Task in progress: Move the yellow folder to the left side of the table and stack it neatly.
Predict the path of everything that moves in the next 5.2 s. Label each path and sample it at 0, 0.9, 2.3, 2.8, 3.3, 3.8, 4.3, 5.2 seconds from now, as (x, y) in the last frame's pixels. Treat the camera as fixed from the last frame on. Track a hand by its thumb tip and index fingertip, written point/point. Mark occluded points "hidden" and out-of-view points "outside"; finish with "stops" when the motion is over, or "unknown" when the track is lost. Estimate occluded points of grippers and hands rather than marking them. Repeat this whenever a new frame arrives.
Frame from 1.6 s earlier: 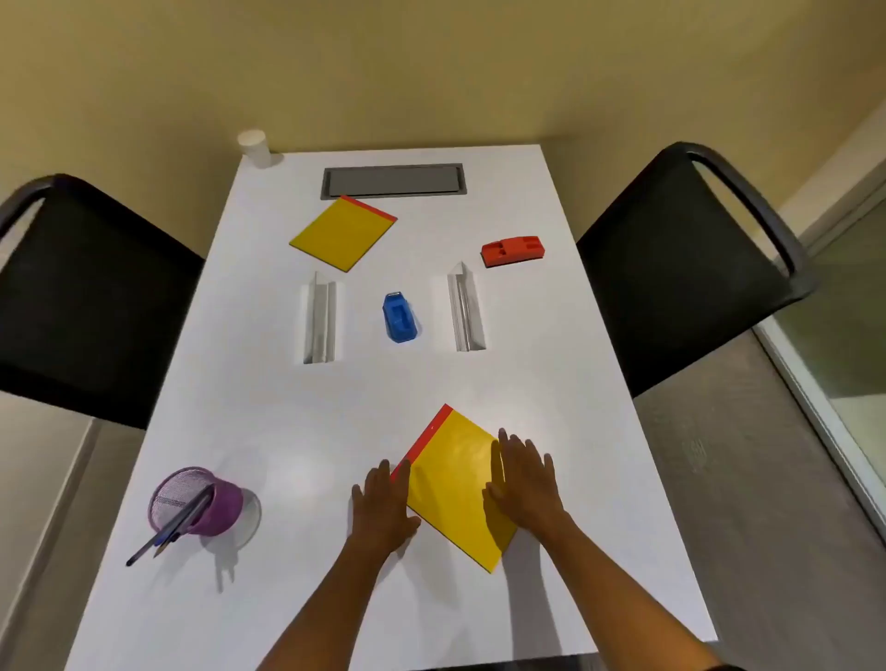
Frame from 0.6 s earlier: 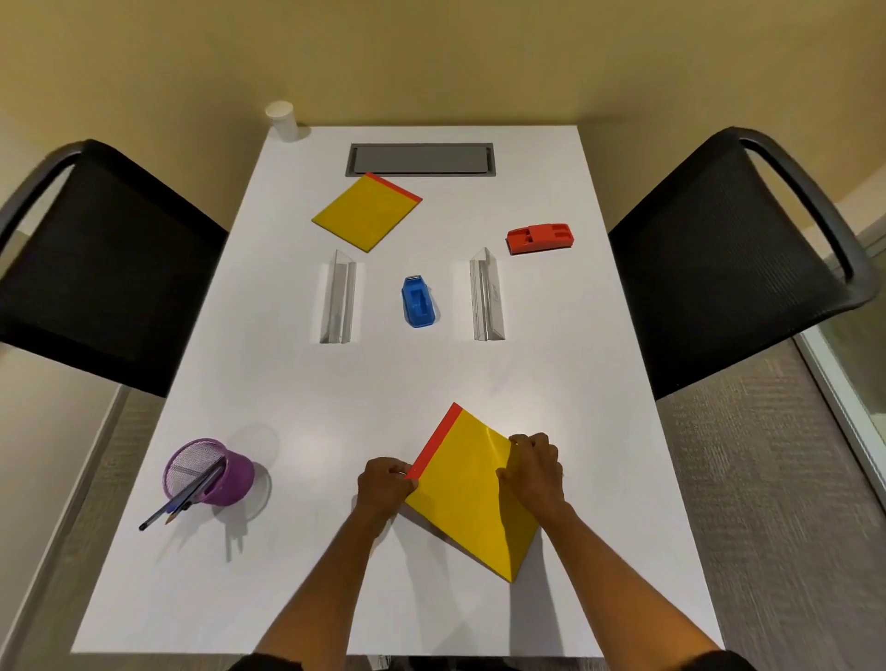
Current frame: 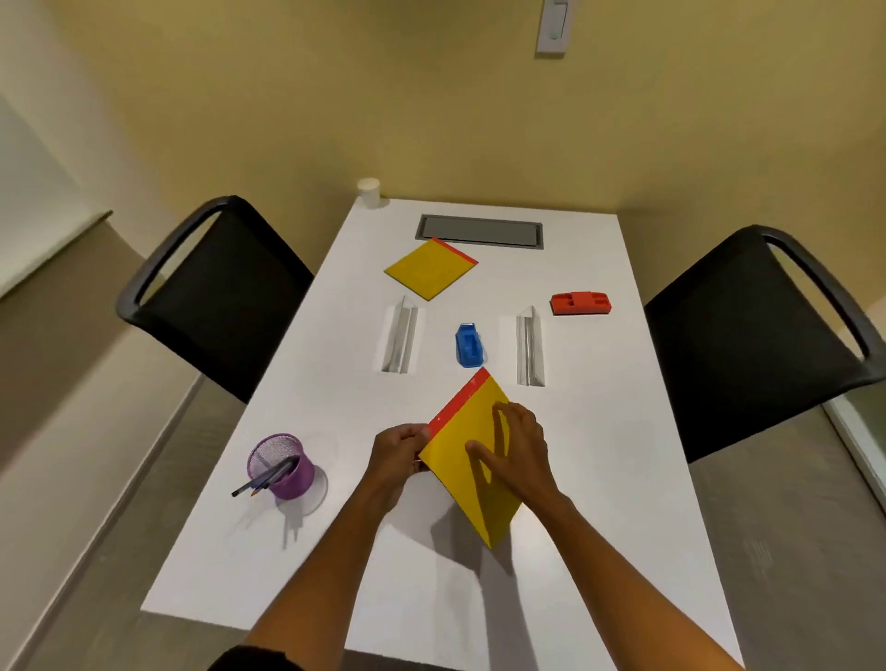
yellow folder with red strip: (479, 454) (33, 591) outside (70, 162) (222, 126) (313, 144) (355, 169) (423, 190)
left hand: (428, 430)/(438, 434) outside outside (36, 147)/(47, 153) (194, 114)/(202, 113) (301, 128)/(309, 127) (350, 149)/(350, 151) (420, 168)/(422, 169)
right hand: (471, 440)/(499, 406) (62, 484)/(102, 466) (16, 264)/(12, 268) (91, 163)/(87, 164) (232, 131)/(240, 134) (310, 152)/(305, 163) (347, 180)/(356, 179) (416, 204)/(420, 200)

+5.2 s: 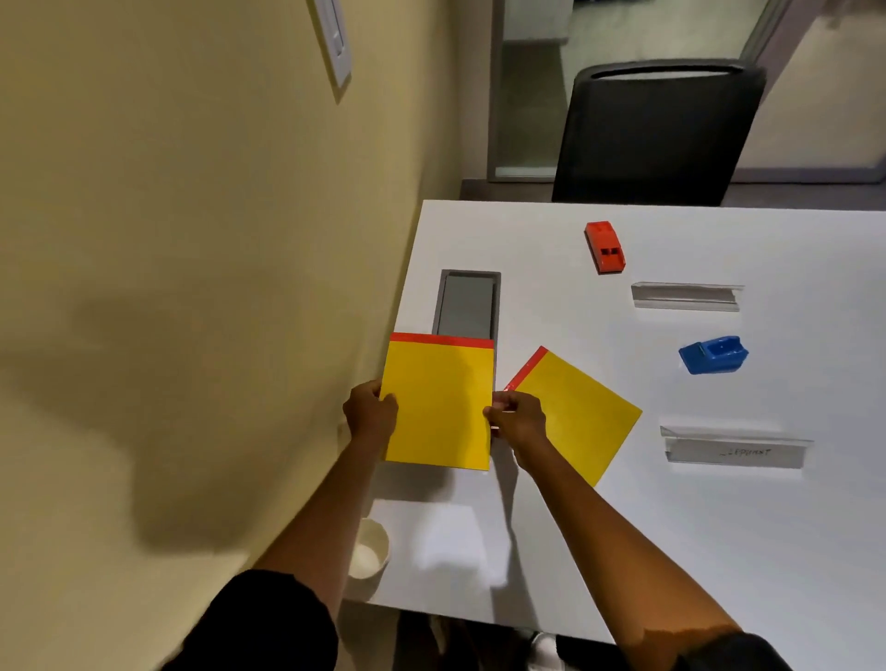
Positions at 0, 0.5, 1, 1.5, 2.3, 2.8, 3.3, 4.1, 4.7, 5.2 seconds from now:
yellow folder with red strip: (439, 401) (425, 415) (422, 424) (421, 420) (416, 421) (416, 421) (416, 421) (416, 421) (416, 421) hidden
yellow folder with red strip: (576, 412) (576, 412) (576, 412) (576, 412) (576, 412) (576, 412) (555, 411) (559, 418) (494, 404) (431, 420)
left hand: (389, 401)/(399, 396) (398, 423)/(379, 401) (396, 429)/(381, 414) (398, 424)/(381, 407) (429, 408)/(402, 388) (544, 415)/(514, 398) (571, 443)/(535, 425) (547, 437)/(513, 430) (453, 400)/(460, 396) (395, 417)/(383, 407)
right hand: (483, 412)/(486, 402) (470, 425)/(464, 427) (467, 430)/(463, 424) (467, 430)/(468, 422) (506, 401)/(524, 384) (588, 400)/(609, 378) (597, 407)/(612, 377) (611, 412)/(613, 408) (539, 420)/(549, 412) (476, 442)/(475, 437)

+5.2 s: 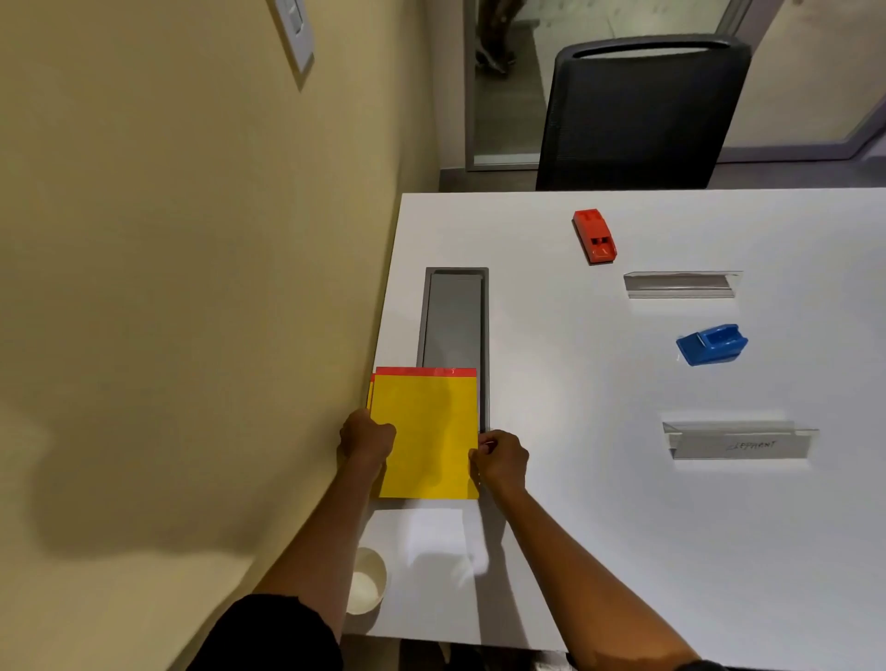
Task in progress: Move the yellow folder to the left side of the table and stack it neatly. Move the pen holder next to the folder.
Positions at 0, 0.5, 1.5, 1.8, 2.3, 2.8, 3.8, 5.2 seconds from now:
yellow folder with red strip: (425, 433) (419, 435) (414, 433) (403, 421) stops
left hand: (385, 435)/(372, 423) (388, 438)/(385, 431) (405, 428)/(373, 403) (479, 442)/(437, 405) (742, 516)/(675, 428) outside outside outside
right hand: (475, 454)/(473, 449) (472, 451)/(464, 451) (467, 439)/(479, 421) (529, 430)/(560, 381) (785, 514)/(820, 423) outside outside outside

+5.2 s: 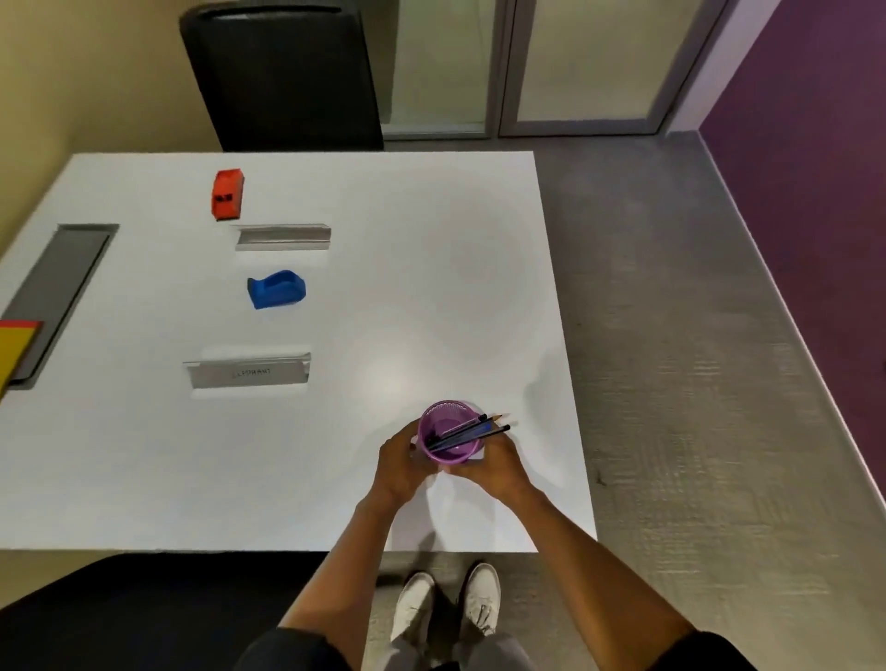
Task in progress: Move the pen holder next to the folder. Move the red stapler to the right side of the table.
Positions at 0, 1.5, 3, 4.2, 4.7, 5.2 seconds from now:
purple mesh pen holder: (450, 433) outside outside outside stops
left hand: (447, 464)/(438, 425) outside outside outside outside outside
right hand: (441, 471)/(458, 421) outside outside outside outside/(8, 258) outside/(16, 271)

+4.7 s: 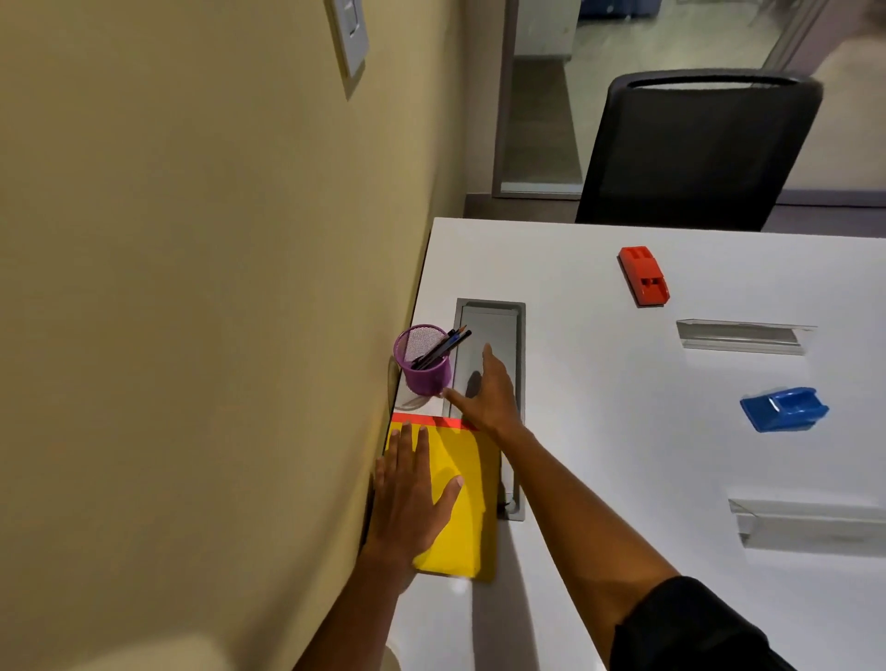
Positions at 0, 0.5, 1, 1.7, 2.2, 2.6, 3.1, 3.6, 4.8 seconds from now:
left hand: (461, 476)/(419, 425) (598, 492)/(545, 436) outside unknown
right hand: (439, 392)/(484, 346) (617, 460)/(659, 397) outside unknown

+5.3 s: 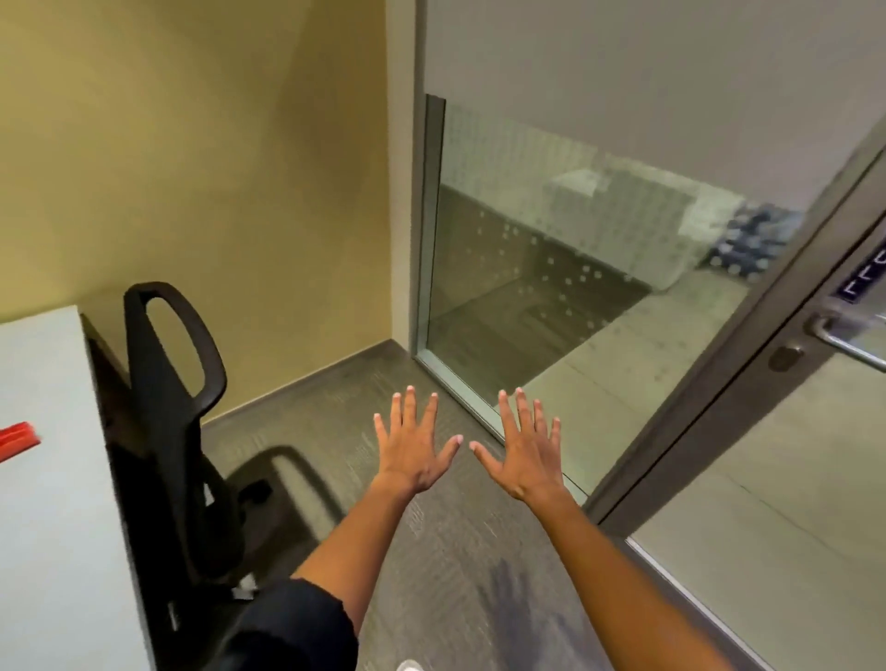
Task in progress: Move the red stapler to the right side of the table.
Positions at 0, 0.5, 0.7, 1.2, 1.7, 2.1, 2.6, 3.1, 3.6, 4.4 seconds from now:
red stapler: (15, 441) (15, 441) (15, 441) (15, 441) (15, 441) (15, 441) (15, 441) outside outside outside
left hand: (460, 433)/(431, 392) (362, 287)/(335, 266) (326, 258)/(298, 242) (198, 217)/(156, 212) (32, 279)/outside outside outside outside outside outside
right hand: (473, 441)/(507, 392) (382, 298)/(400, 266) (348, 268)/(359, 240) (220, 233)/(216, 209) (80, 275)/(49, 249) (22, 362)/outside (3, 424)/outside (2, 424)/outside outside outside

